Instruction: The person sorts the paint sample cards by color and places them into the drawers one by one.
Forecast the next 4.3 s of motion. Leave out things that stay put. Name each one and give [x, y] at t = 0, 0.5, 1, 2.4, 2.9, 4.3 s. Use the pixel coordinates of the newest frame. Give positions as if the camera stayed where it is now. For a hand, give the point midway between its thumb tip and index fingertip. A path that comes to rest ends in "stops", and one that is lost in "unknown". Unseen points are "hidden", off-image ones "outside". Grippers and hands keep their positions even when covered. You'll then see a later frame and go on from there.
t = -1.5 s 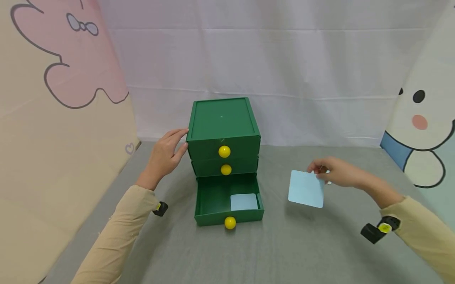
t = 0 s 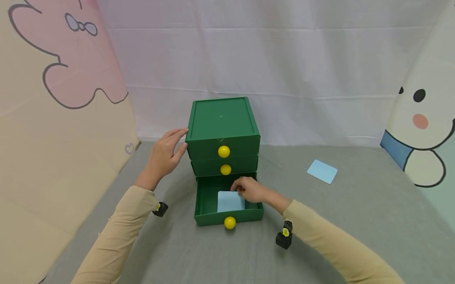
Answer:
light blue paint sample card: [322, 171] [322, 171] [322, 171] [324, 172] [311, 168] [222, 199]
right hand: [235, 192] [241, 186] [305, 165] [335, 167] [321, 160] [228, 189]

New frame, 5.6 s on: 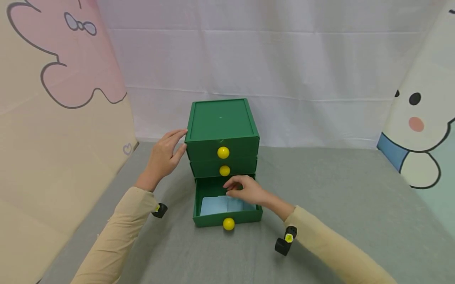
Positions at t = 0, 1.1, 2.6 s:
green drawer with yellow knob: [227, 205] [228, 205] [225, 182]
right hand: [224, 192] [230, 224] [226, 186]

